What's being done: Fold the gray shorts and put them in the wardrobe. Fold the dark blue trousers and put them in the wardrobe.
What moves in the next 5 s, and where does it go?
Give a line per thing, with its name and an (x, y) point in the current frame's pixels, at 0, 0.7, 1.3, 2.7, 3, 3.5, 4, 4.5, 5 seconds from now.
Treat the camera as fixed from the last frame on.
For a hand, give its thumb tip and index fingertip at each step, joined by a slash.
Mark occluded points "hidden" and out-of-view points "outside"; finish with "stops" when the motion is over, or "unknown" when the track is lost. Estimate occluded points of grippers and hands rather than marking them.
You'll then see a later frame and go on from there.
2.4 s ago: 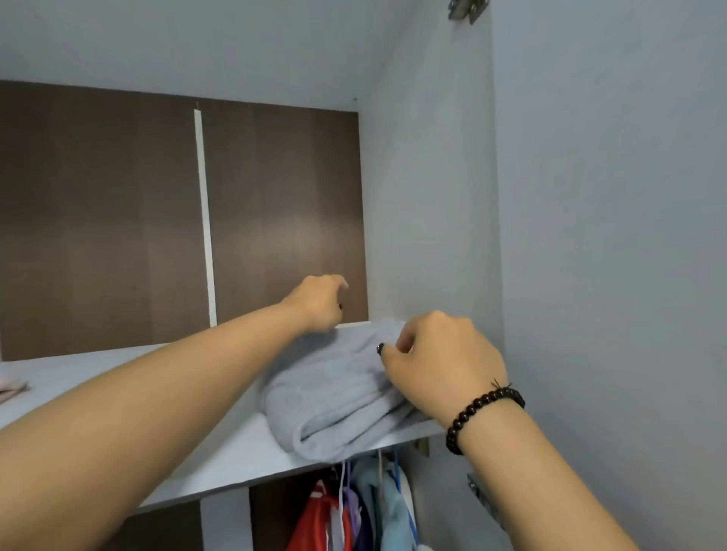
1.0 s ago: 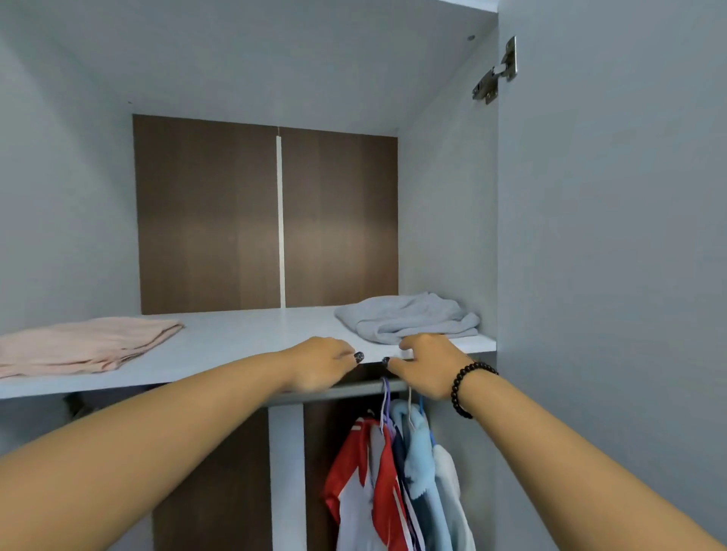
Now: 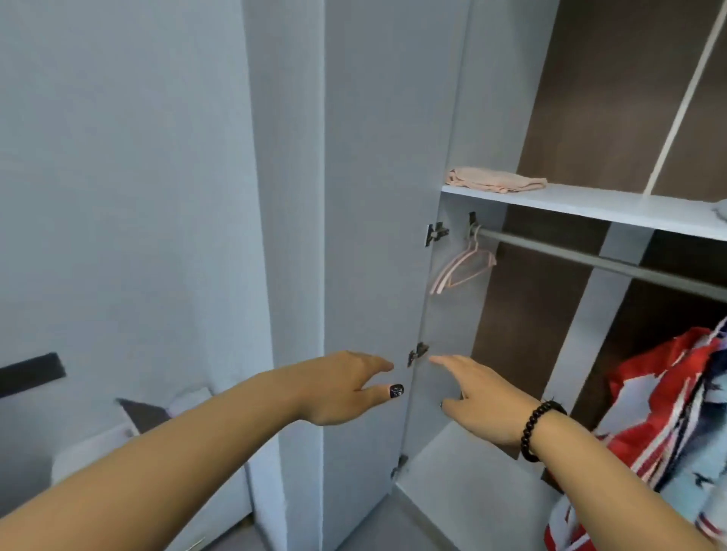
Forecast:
left hand: (400, 385)/(396, 358) outside outside outside outside outside outside outside outside
right hand: (438, 396)/(425, 350) outside/(30, 504) outside outside outside outside outside outside outside

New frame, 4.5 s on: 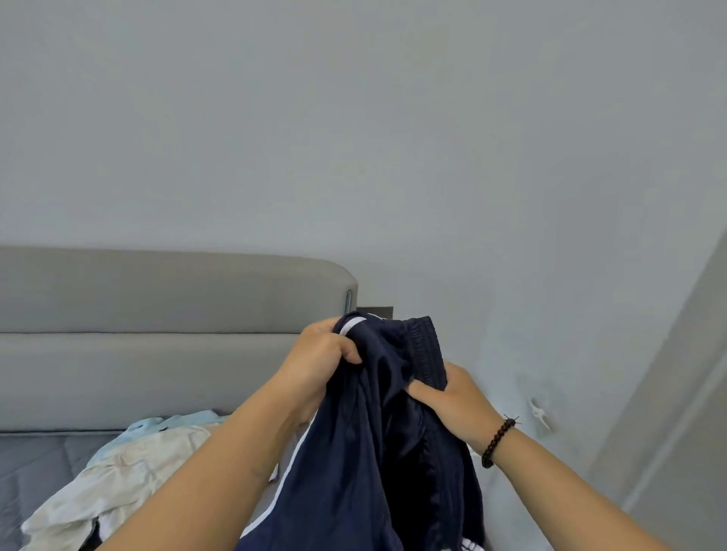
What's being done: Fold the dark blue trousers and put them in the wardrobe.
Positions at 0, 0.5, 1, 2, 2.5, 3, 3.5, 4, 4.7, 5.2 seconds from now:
dark blue trousers with white stripes: (375, 443) outside outside outside outside outside outside outside outside outside
left hand: (352, 367)/(383, 339) (635, 390)/(647, 393) outside (621, 547)/outside outside outside outside (618, 548)/(629, 531) outside/(506, 522) outside
right hand: (398, 384)/(398, 381) (622, 433)/(645, 429) outside outside outside outside outside outside/(677, 490) (512, 533)/(532, 516) outside

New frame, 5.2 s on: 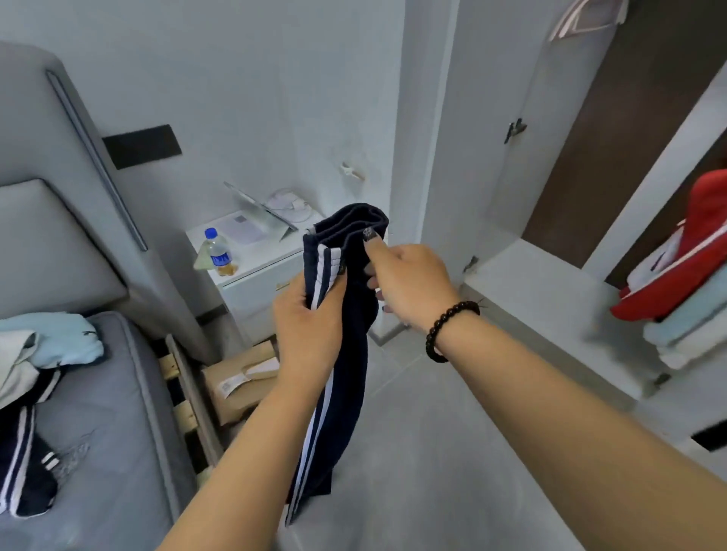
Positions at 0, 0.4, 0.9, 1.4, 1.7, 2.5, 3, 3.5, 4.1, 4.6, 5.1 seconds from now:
dark blue trousers with white stripes: (346, 347) (375, 535) outside hidden outside hidden outside outside outside outside outside
left hand: (341, 271)/(346, 292) (403, 458)/(417, 448) unknown
right hand: (363, 237)/(371, 281) (373, 381)/(386, 396) unknown

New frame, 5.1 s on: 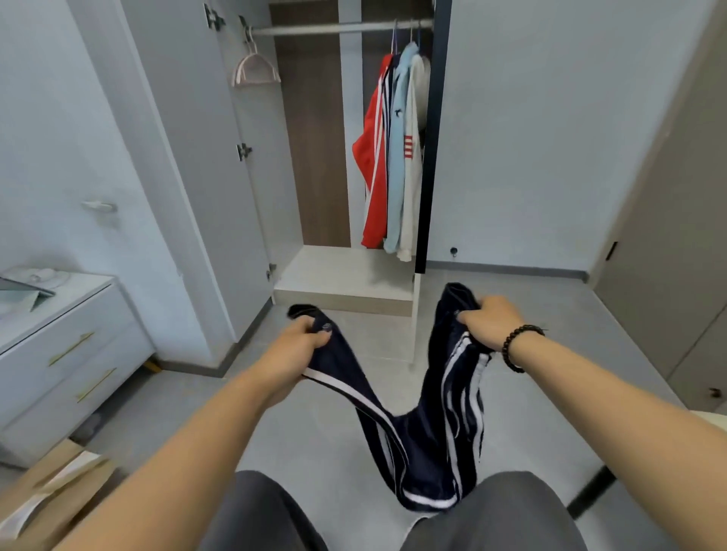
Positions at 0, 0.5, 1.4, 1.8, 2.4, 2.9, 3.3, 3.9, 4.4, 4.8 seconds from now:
dark blue trousers with white stripes: (420, 437) (341, 430) (109, 350) (249, 427) (479, 523) (415, 529) (387, 522) (371, 510) (388, 494) (405, 490)
left hand: (325, 337)/(332, 336) (350, 346)/(352, 344) (7, 228)/(41, 196) (282, 380)/(295, 288) (452, 534)/(420, 479) (283, 472)/(260, 481) (280, 447)/(283, 452) (360, 450)/(372, 440) (365, 456)/(375, 440) (332, 456)/(348, 458)
right hand: (463, 317)/(476, 324) (366, 313)/(378, 322) (92, 200)/(98, 208) (353, 289)/(329, 299) (640, 481)/(634, 490) (514, 416)/(525, 422) (487, 414)/(494, 426) (375, 435)/(369, 450) (418, 464)/(413, 444) (460, 470)/(462, 448)

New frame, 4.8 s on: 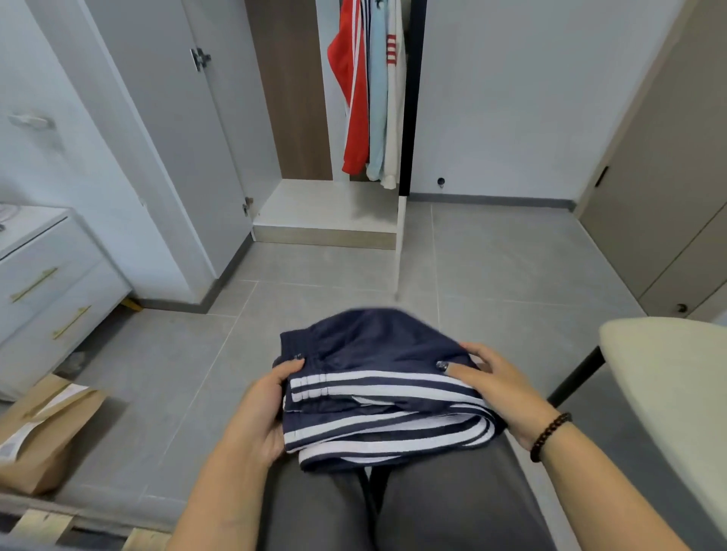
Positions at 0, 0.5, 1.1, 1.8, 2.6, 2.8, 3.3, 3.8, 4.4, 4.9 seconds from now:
dark blue trousers with white stripes: (384, 389) (377, 406) (372, 379) (330, 179) outside outside outside outside outside outside
left hand: (308, 360)/(326, 363) (310, 395)/(308, 373) (314, 376)/(308, 353) (289, 225)/(287, 216) outside outside outside outside outside outside
right hand: (438, 367)/(441, 350) (461, 397)/(449, 364) (428, 353)/(425, 370) (377, 229)/(375, 228) outside outside outside outside outside outside

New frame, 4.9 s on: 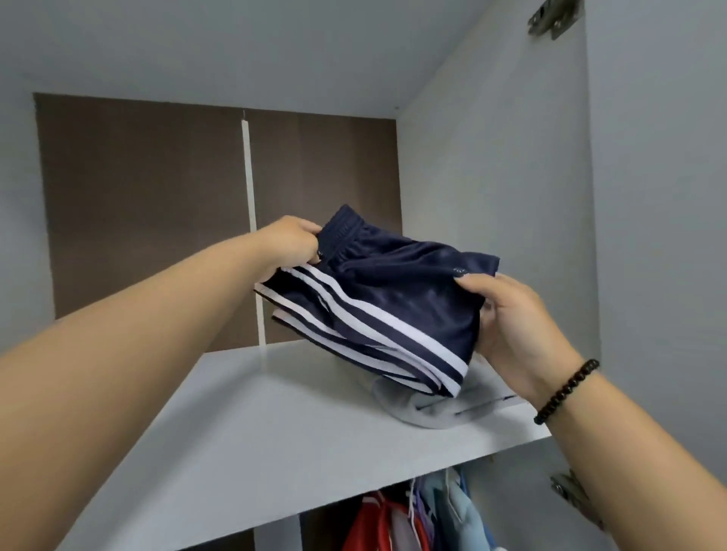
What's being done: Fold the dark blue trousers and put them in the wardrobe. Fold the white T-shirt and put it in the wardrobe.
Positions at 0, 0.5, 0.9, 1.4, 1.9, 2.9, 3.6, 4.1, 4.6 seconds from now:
dark blue trousers with white stripes: (381, 301) (452, 350) (443, 345) (460, 353) (456, 347) outside outside hidden hidden
left hand: (315, 257)/(339, 244) (400, 303)/(384, 291) (396, 339)/(382, 329) (390, 334)/(385, 339) (385, 333)/(354, 321) unknown
right hand: (454, 281)/(440, 267) (536, 351)/(529, 341) (516, 324)/(507, 314) (447, 341)/(438, 314) (440, 354)/(432, 338) unknown

